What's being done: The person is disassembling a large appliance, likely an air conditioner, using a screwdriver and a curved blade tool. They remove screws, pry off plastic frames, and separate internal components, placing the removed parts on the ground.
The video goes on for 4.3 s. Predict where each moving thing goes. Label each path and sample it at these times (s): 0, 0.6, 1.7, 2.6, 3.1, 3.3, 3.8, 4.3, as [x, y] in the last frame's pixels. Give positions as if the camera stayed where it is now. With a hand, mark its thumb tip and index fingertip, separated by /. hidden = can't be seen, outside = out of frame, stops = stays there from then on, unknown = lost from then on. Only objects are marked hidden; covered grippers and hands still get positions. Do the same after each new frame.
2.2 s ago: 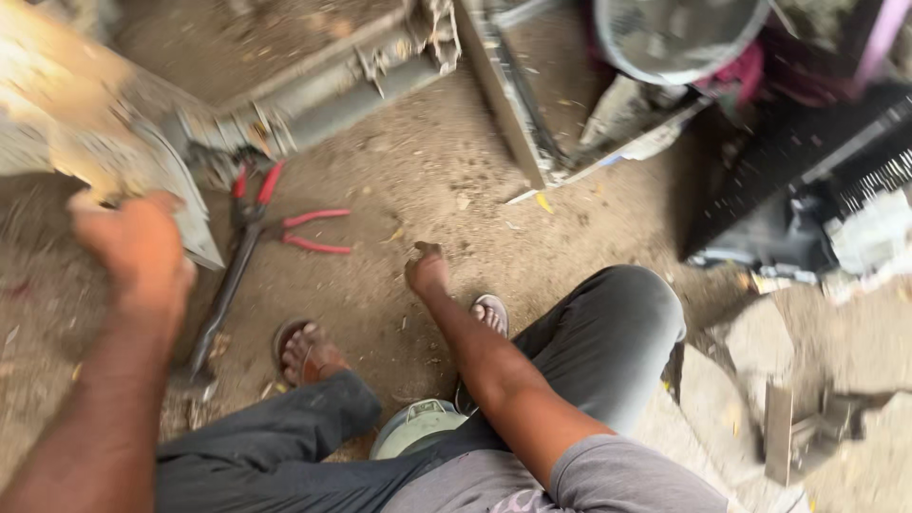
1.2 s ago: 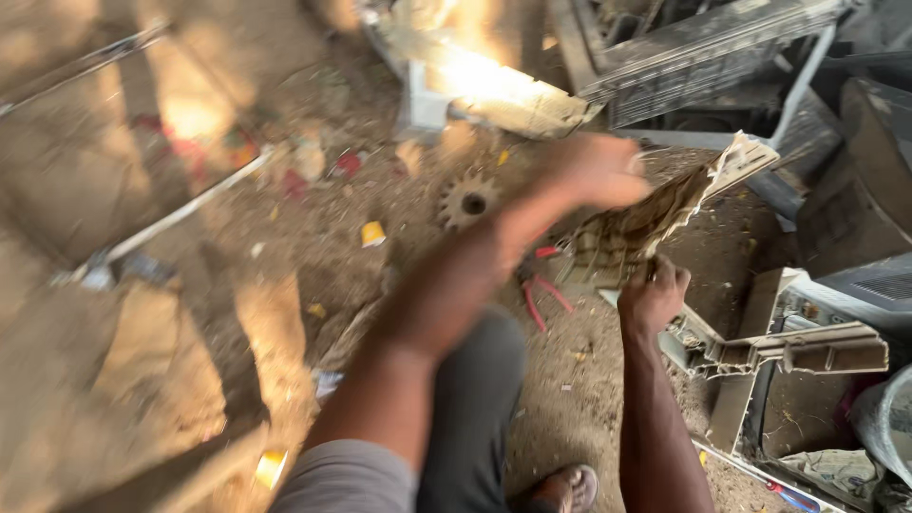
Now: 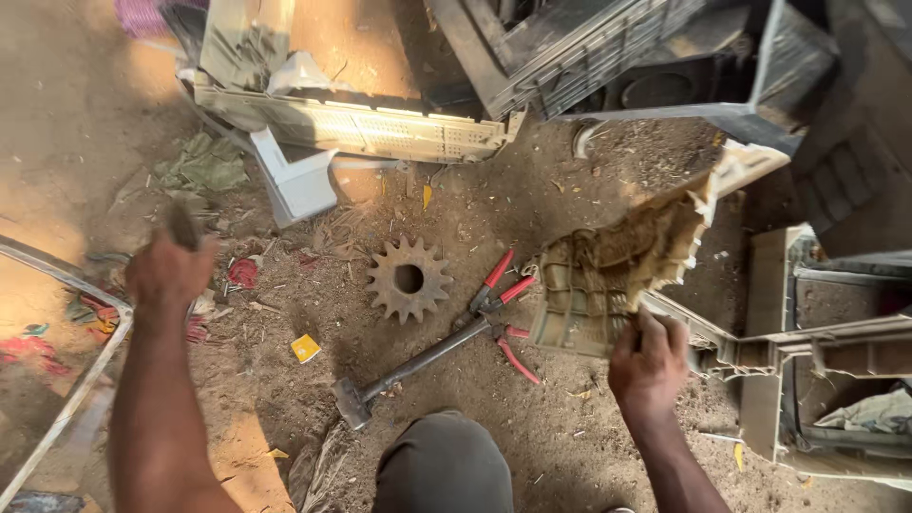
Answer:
broken beige plastic frame: [648, 278] [675, 374] [650, 296] [592, 289] [565, 280] [561, 281] [555, 272] [544, 278]
curved blade tool: [182, 228] [589, 411] [656, 414] [664, 437] [641, 405] [658, 429] [722, 426] [773, 424]
left hand: [213, 239]/[167, 240] [610, 340]/[598, 348] [638, 281]/[618, 267] [602, 293]/[583, 289] [597, 295]/[582, 289] [597, 296]/[578, 292] [591, 295]/[571, 289] [567, 290]/[551, 288]
right hand: [631, 315]/[639, 308] [624, 469]/[639, 388] [597, 469]/[593, 475] [629, 494]/[628, 504] [635, 466]/[638, 479] [645, 470]/[641, 490] [683, 489]/[672, 489] [692, 505]/[676, 511]

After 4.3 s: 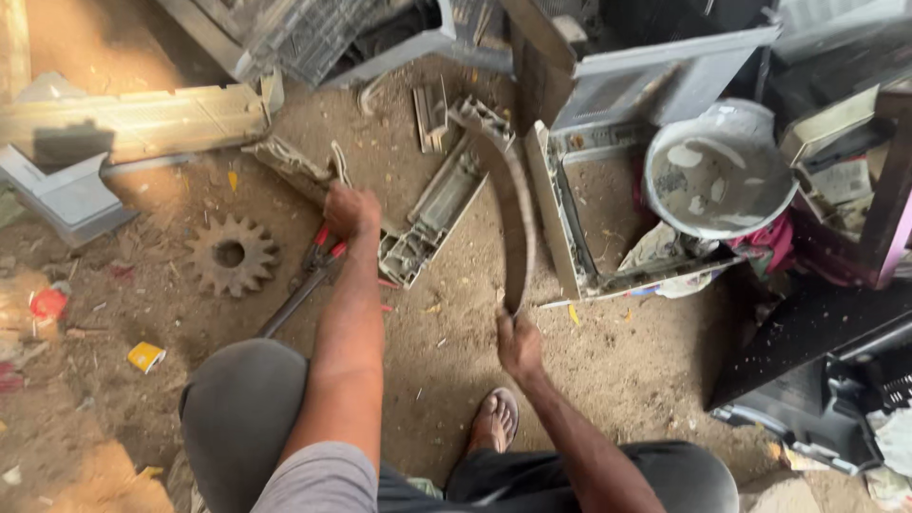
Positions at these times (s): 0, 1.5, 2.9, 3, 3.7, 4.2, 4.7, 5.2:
broken beige plastic frame: [328, 182] [337, 181] [438, 204] [445, 218] [701, 378] hidden hidden hidden
curved blade tool: [517, 228] [482, 286] [508, 335] stops
beige plastic channel piece: hidden [503, 173] [518, 181] [519, 183] [781, 427] hidden hidden hidden
small whitish plastic fragment: hidden hidden [435, 389] [435, 389] [435, 389] [472, 345] [513, 299] [430, 162]
left hand: [356, 188]/[344, 191] [341, 191]/[332, 198] [401, 186]/[399, 186] [416, 192]/[416, 195] [454, 363]/[445, 364] [459, 353]/[464, 345] [513, 296]/[513, 279] [449, 156]/[427, 145]
right hand: [501, 318]/[497, 330] [487, 358]/[493, 375] [546, 220]/[548, 239] [551, 235]/[551, 240] [762, 472]/[750, 455] outside [596, 347]/[607, 311] [686, 382]/[694, 394]

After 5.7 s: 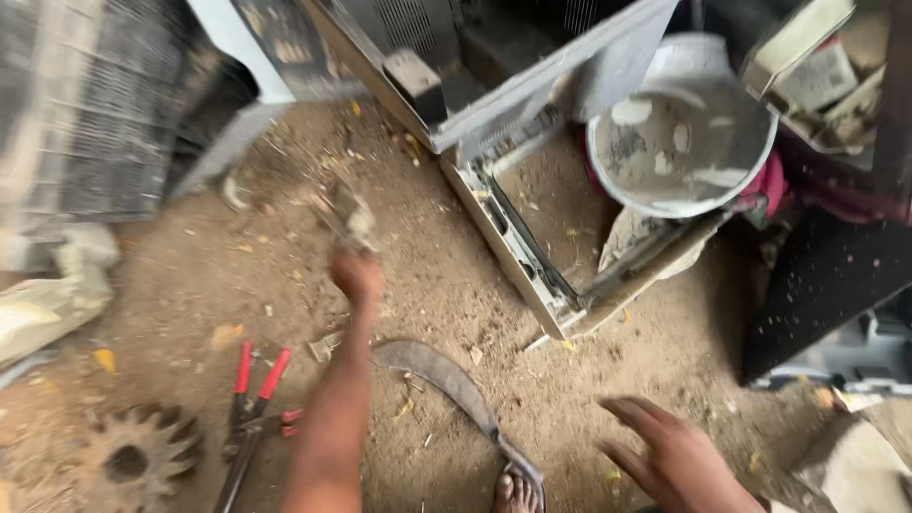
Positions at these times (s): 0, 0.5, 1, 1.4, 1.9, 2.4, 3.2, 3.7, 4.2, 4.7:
short ribbed beige fragment: [346, 217] [741, 342] hidden hidden hidden hidden hidden hidden hidden hidden
dark gray rear casing: [499, 64] [499, 64] [462, 83] [393, 296] [405, 331] [422, 213] [350, 331] [266, 417] hidden hidden
dusty gray bezel with vented side: [78, 121] [78, 121] [78, 121] [78, 121] [78, 121] [78, 121] [78, 121] [78, 121] [78, 121] outside
left hand: [365, 245]/[354, 245] [655, 415]/[658, 370] [478, 268]/[459, 254] [535, 416]/[529, 409] [250, 378]/[252, 417] outside [86, 399]/[107, 409] outside outside [6, 127]/outside
right hand: [608, 451]/[605, 405] [766, 408]/[753, 399] [768, 460]/[764, 405] [535, 309]/[565, 309] [558, 307]/[562, 312] [582, 245]/[570, 229] [514, 321]/[529, 283] [581, 318]/[588, 275] [529, 345]/[523, 307] [533, 370]/[533, 332]

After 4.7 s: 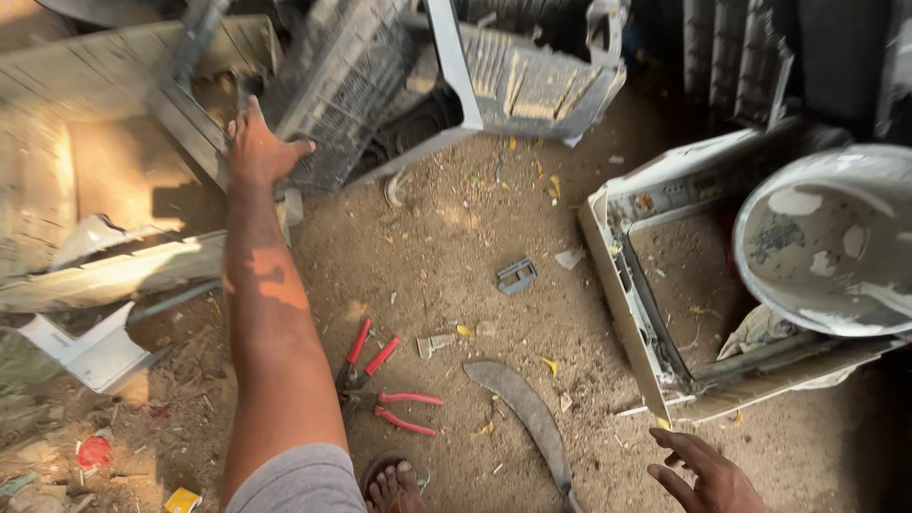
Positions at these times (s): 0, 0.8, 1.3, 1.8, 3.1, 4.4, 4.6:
dusty gray bezel with vented side: [285, 86] [199, 65] [123, 187] stops
gray front frame with speaker grilles: [413, 100] [413, 100] [396, 85] [415, 132] [475, 346] [480, 331] [482, 333]
left hand: [313, 151]/[247, 97] [298, 211]/[207, 160] [434, 186]/[412, 154] [443, 239]/[446, 234] [450, 449]/[452, 427] [366, 438]/[336, 430] [367, 428]/[359, 431]
right hand: [651, 467]/[655, 429] [644, 484]/[638, 433] [630, 473]/[621, 425] [624, 476]/[613, 427] outside outside/[650, 495] [644, 490]/[632, 446]

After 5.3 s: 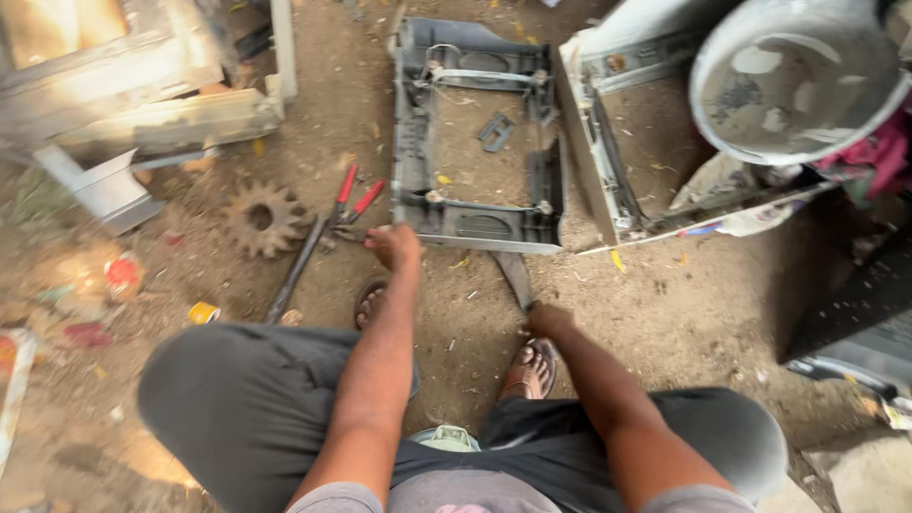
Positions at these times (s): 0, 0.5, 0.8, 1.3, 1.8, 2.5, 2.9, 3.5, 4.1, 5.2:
curved blade tool: [514, 275] [582, 294] [585, 313] stops
gray front frame with speaker grilles: [477, 140] [473, 158] [470, 182] [475, 181] [495, 185] [508, 216] stops
blue and red screwdriver: [687, 232] [687, 232] [687, 232] [687, 232] [769, 214] [509, 178] [520, 231] [513, 231] [512, 233] [498, 244]
left hand: [392, 228]/[376, 232] [416, 260]/[404, 266] [409, 278]/[396, 279] [434, 303]/[427, 307] [424, 276]/[417, 283] [502, 189]/[495, 181] [498, 238]/[504, 222] [503, 240]/[508, 220] [500, 240]/[506, 214] [502, 251]/[502, 219]
right hand: [527, 330]/[537, 314] [600, 349]/[603, 345] [597, 264]/[600, 257] [598, 227]/[600, 246] [682, 218]/[672, 222] [513, 211]/[514, 175] [499, 224]/[519, 202] [495, 231]/[513, 205] [493, 233]/[510, 206] [477, 245]/[508, 224]

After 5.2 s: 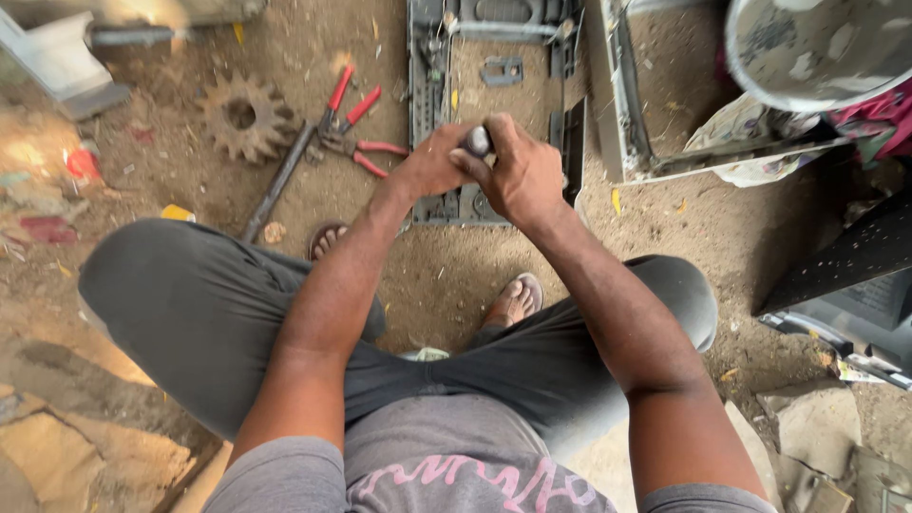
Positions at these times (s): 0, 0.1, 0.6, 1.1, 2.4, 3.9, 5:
blue and red screwdriver: [477, 143] [479, 147] [479, 136] [471, 146] [463, 140] [472, 125] [471, 149]
left hand: [486, 173]/[488, 140] [496, 166]/[493, 150] [494, 136]/[476, 131] [513, 141]/[494, 140] [485, 130]/[472, 131] [469, 164]/[460, 155] [468, 163]/[464, 152]
right hand: [459, 159]/[493, 138] [456, 158]/[487, 137] [467, 110]/[470, 123] [452, 131]/[453, 133] [470, 142]/[450, 111] [466, 132]/[485, 81] [469, 135]/[463, 116]

